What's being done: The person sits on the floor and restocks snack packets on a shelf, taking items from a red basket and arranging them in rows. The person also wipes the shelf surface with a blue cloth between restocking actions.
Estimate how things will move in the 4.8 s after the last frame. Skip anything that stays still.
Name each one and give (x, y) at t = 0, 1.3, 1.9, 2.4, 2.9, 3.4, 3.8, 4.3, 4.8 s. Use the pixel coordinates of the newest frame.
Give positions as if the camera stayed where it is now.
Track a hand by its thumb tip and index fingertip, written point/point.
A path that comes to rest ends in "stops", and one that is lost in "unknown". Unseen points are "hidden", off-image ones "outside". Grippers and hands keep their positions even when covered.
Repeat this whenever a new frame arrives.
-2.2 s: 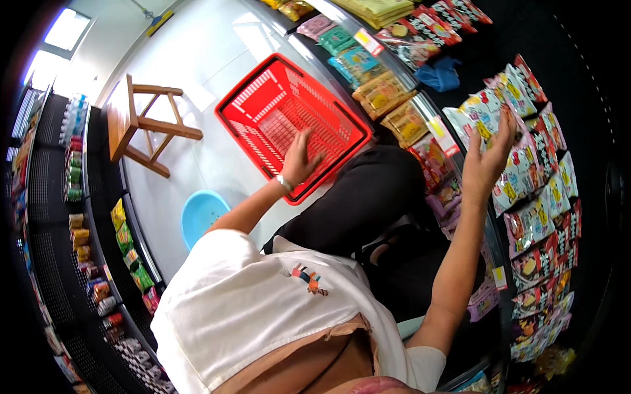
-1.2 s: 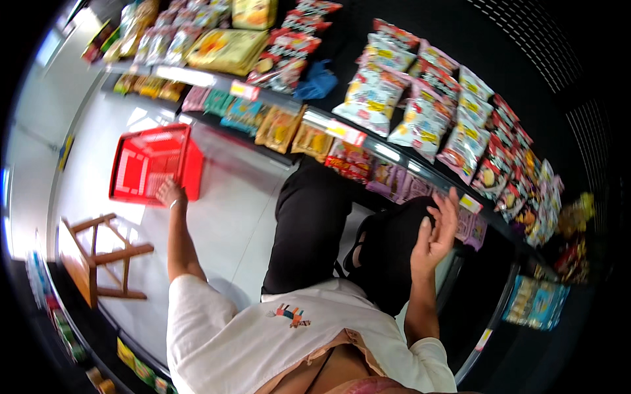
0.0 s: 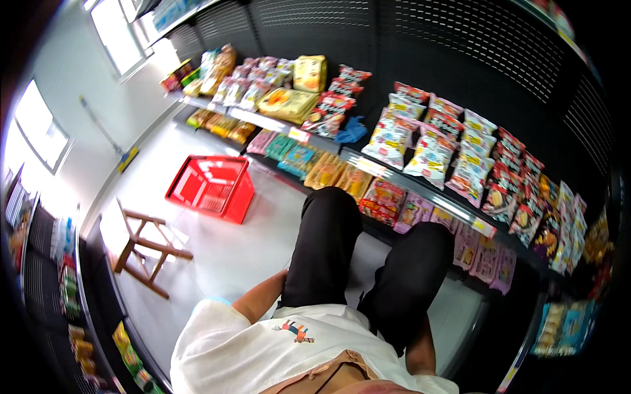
red and black snack bag: (327, 114) (327, 114) (327, 114) (327, 114) (327, 114) (327, 114) (327, 114) (337, 113) (342, 122)
right hand: (417, 270)/(409, 270) (386, 272)/(382, 276) (377, 272)/(373, 278) (373, 274)/(370, 279) (386, 290)/(384, 291) (391, 302)/(389, 301) (431, 265)/(430, 261) (357, 145)/(362, 132) (361, 133)/(365, 129)

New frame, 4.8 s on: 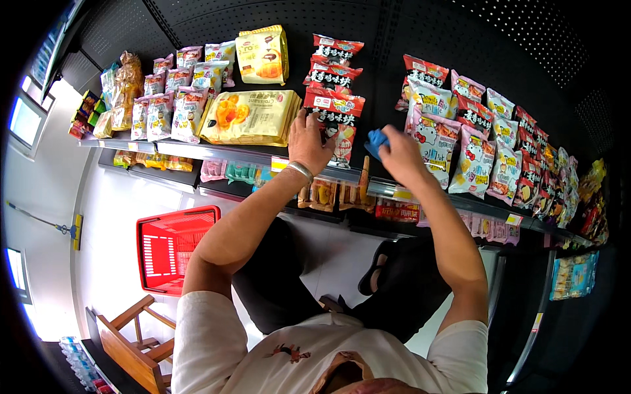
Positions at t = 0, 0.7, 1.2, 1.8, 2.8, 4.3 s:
blue cloth: (376, 142) (359, 179) (353, 176) (256, 182) (217, 210) (332, 136)
red and black snack bag: (332, 124) (333, 127) (334, 117) (184, 130) (198, 247) hidden
left hand: (330, 140)/(315, 112) (320, 139)/(301, 118) (314, 130)/(299, 112) (189, 173)/(164, 154) (218, 239)/(200, 244) (323, 90)/(309, 73)
right hand: (381, 146)/(383, 138) (350, 149)/(356, 146) (347, 145)/(351, 140) (231, 153)/(223, 134) (193, 205)/(193, 188) (334, 110)/(340, 94)

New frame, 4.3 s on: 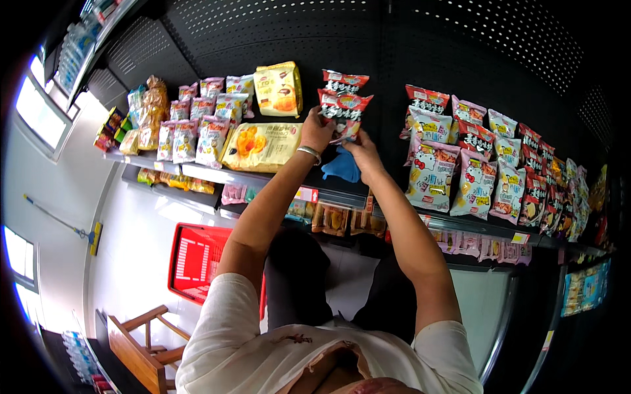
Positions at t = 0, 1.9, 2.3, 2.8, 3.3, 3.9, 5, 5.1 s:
blue cloth: (341, 165) (337, 137) (351, 129) (340, 127) (252, 206) (245, 270) (324, 173) (324, 172)
red and black snack bag: (344, 82) (344, 82) (344, 82) (341, 85) (200, 168) (199, 259) hidden hidden
left hand: (334, 122)/(321, 107) (243, 177)/(238, 163) (334, 112)/(315, 97) (331, 104)/(320, 90) (224, 181)/(200, 161) (211, 261)/(207, 254) (243, 209)/(242, 201) (250, 196)/(249, 188)
right hand: (342, 141)/(349, 126) (335, 117)/(334, 112) (357, 113)/(367, 106) (343, 109)/(346, 96) (243, 182)/(235, 149) (227, 260)/(224, 240) (322, 151)/(326, 144) (320, 149)/(326, 142)

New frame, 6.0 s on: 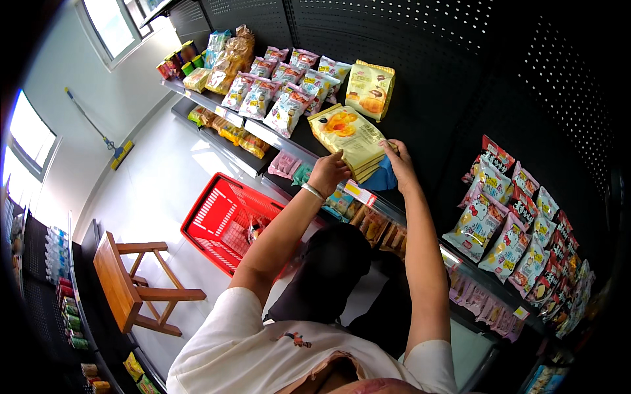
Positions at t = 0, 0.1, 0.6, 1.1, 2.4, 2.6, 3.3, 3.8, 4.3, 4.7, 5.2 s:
blue cloth: (382, 177) (382, 180) (370, 197) (290, 229) (382, 151) (378, 138) (332, 171) (309, 212) (364, 205) (413, 198) (412, 176)
stack of long yellow pastry packets: (348, 139) (352, 141) (345, 138) (232, 204) (264, 249) (264, 249) (264, 249) (264, 249) (264, 249) hidden hidden
stack of pale yellow cake packets: (370, 90) (370, 90) (370, 90) (370, 90) (370, 90) (371, 89) (297, 134) (237, 229) (231, 217) hidden hidden
left hand: (341, 151)/(348, 157) (344, 152)/(351, 156) (342, 163)/(334, 144) (227, 217)/(230, 212) (345, 121)/(333, 105) (354, 103)/(337, 91) (286, 144)/(282, 140) (229, 237)/(230, 238) (291, 196)/(292, 177) (403, 173)/(408, 162) (397, 164)/(415, 141)
right hand: (383, 143)/(387, 142) (387, 146)/(389, 147) (382, 165)/(384, 161) (275, 201)/(274, 178) (388, 126)/(401, 123) (383, 114)/(399, 111) (325, 144)/(332, 132) (299, 184)/(302, 173) (382, 180)/(377, 177) (428, 215)/(438, 199) (389, 271)/(391, 255)

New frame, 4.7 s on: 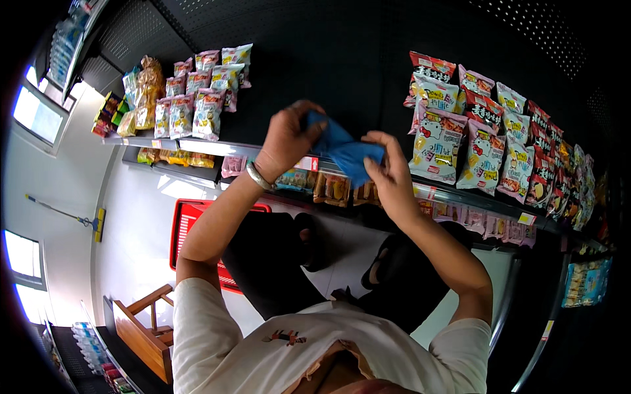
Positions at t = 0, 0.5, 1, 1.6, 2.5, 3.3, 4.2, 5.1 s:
blue cloth: (343, 148) (346, 123) (354, 92) (326, 99) (322, 116) (365, 92) (358, 139) (375, 80)
left hand: (320, 127)/(321, 114) (325, 118)/(333, 89) (334, 84)/(333, 76) (319, 72)/(324, 65) (317, 91)/(311, 87) (389, 102)/(379, 83) (364, 170)/(363, 139) (388, 98)/(384, 82)
right hand: (366, 158)/(370, 138) (352, 230)/(347, 214) (349, 220)/(344, 207) (344, 223)/(339, 215) (344, 222)/(341, 214) (340, 250)/(334, 235) (343, 236)/(340, 226) (341, 246)/(334, 230)

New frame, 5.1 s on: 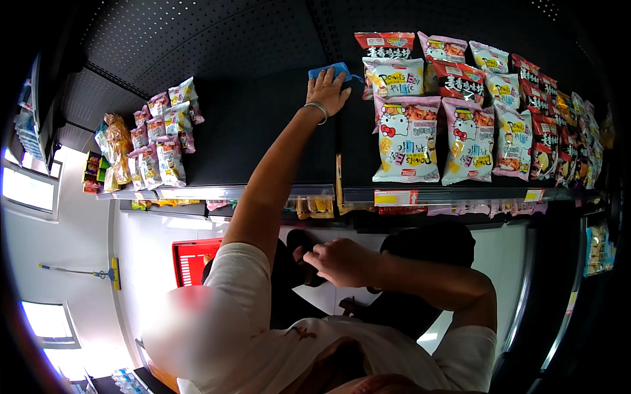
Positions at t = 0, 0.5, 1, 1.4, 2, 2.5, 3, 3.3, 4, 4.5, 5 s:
blue cloth: (330, 74) (333, 126) (354, 130) (336, 142) (318, 82) (273, 77) (249, 89) (308, 115) (209, 158) (213, 127) (280, 102)
left hand: (349, 90)/(342, 73) (345, 156)/(346, 130) (361, 158)/(367, 136) (338, 170)/(343, 146) (337, 101)/(329, 80) (282, 85)/(277, 77) (265, 93)/(256, 86) (328, 138)/(320, 114) (229, 163)/(213, 153) (236, 131)/(218, 122) (315, 117)/(294, 97)
right hand: (322, 273)/(312, 257) (328, 261)/(322, 245) (327, 265)/(320, 249) (332, 263)/(326, 246) (332, 272)/(325, 264) (342, 273)/(335, 260) (336, 271)/(328, 258) (337, 258)/(332, 246) (340, 261)/(336, 247) (347, 260)/(342, 248) (340, 264)/(334, 253)

